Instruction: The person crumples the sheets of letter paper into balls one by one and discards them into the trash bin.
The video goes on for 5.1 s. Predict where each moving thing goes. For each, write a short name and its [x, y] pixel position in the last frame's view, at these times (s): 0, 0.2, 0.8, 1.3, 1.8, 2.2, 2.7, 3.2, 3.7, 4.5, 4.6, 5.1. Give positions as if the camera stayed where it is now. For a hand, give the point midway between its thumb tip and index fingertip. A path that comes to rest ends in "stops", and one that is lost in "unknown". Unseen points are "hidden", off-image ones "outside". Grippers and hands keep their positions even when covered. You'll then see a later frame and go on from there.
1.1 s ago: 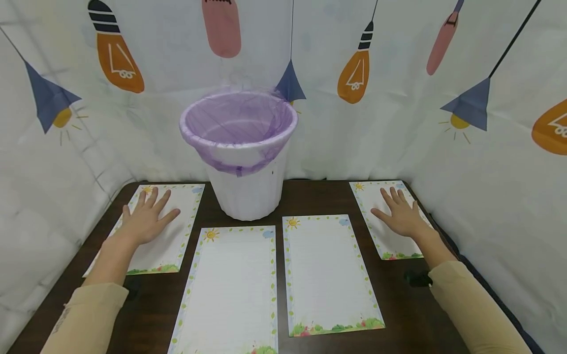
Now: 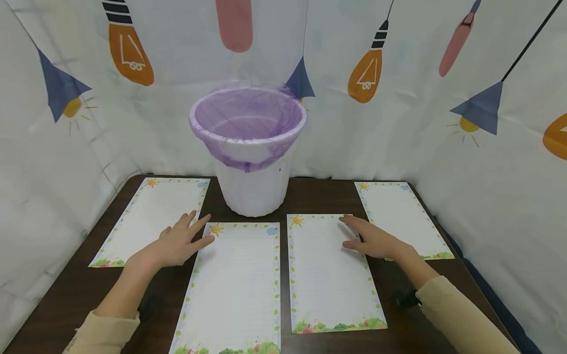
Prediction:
letter paper sheet with decorated border: [333, 270] [333, 270] [330, 268] [327, 268] [326, 267] [325, 267] [324, 265] [323, 261] [324, 263] [322, 263] [322, 263] [322, 257]
left hand: [200, 228] [214, 235] [255, 255] [272, 268] [275, 277] [275, 279] [272, 287] [272, 292] [271, 292] [272, 280] [274, 276] [275, 263]
right hand: [334, 233] [331, 236] [330, 240] [332, 238] [333, 236] [333, 233] [332, 231] [331, 227] [334, 219] [346, 223] [347, 222] [352, 217]

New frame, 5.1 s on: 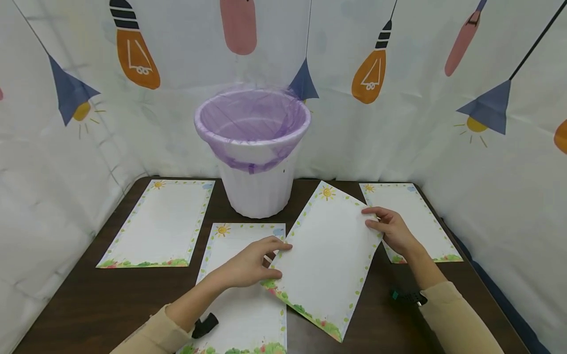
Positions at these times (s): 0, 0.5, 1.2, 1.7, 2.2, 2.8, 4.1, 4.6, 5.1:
letter paper sheet with decorated border: [327, 259] [318, 259] [311, 267] [305, 262] [307, 256] [304, 251] [299, 251] stops
left hand: [279, 264] [265, 250] [254, 241] [249, 235] [255, 238] [262, 235] [283, 234] [284, 230] [287, 231]
right hand: [357, 219] [362, 225] [353, 236] [346, 244] [342, 241] [330, 234] [300, 236] [298, 232] [295, 235]

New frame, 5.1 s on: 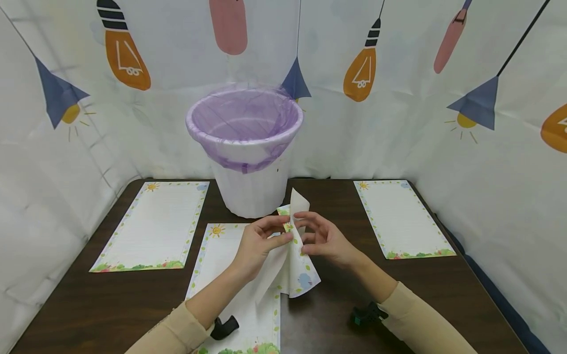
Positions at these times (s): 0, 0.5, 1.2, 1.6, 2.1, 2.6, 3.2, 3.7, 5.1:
letter paper sheet with decorated border: [291, 250] [292, 249] [291, 248] [290, 236] [289, 233] [289, 232] [288, 232] [288, 230] [285, 228]
left hand: [281, 230] [283, 230] [277, 225] [269, 219] [263, 216] [259, 216] [257, 219] [258, 216] [253, 224]
right hand: [289, 234] [287, 233] [286, 230] [297, 223] [295, 231] [298, 225] [299, 223] [301, 223] [304, 220]

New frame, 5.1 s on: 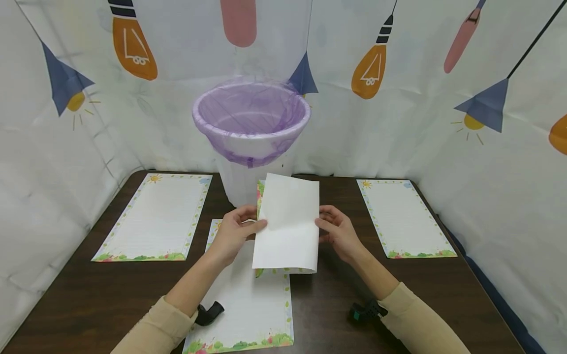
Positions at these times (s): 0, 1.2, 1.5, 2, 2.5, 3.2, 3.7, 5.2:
letter paper sheet with decorated border: [289, 224] [292, 237] [293, 235] [290, 231] [283, 239] [293, 239] [295, 251] [292, 223]
left hand: [257, 219] [257, 225] [254, 223] [248, 219] [247, 217] [260, 223] [273, 237] [263, 217]
right hand: [307, 217] [311, 219] [313, 216] [306, 218] [297, 231] [304, 219] [299, 225] [301, 214]

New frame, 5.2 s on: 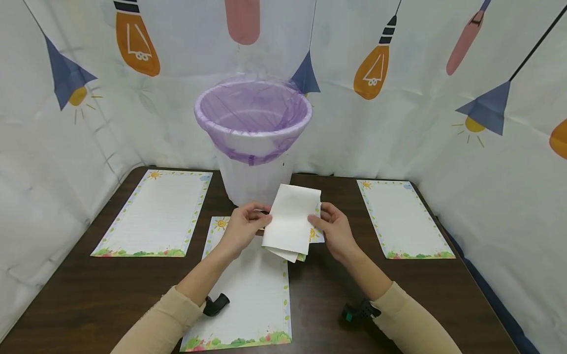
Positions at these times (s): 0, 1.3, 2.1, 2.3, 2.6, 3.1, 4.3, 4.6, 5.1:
left hand: [263, 216] [265, 219] [270, 221] [266, 219] [265, 216] [278, 232] [275, 215] [276, 217] [278, 218]
right hand: [301, 214] [301, 219] [306, 220] [307, 214] [300, 216] [299, 220] [293, 221] [297, 219] [292, 224]

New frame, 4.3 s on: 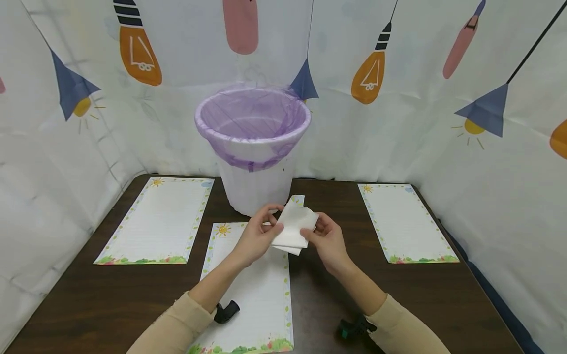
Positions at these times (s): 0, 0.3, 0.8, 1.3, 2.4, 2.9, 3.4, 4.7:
left hand: [275, 219] [276, 222] [279, 222] [286, 228] [280, 227] [279, 229] [276, 219] [287, 221]

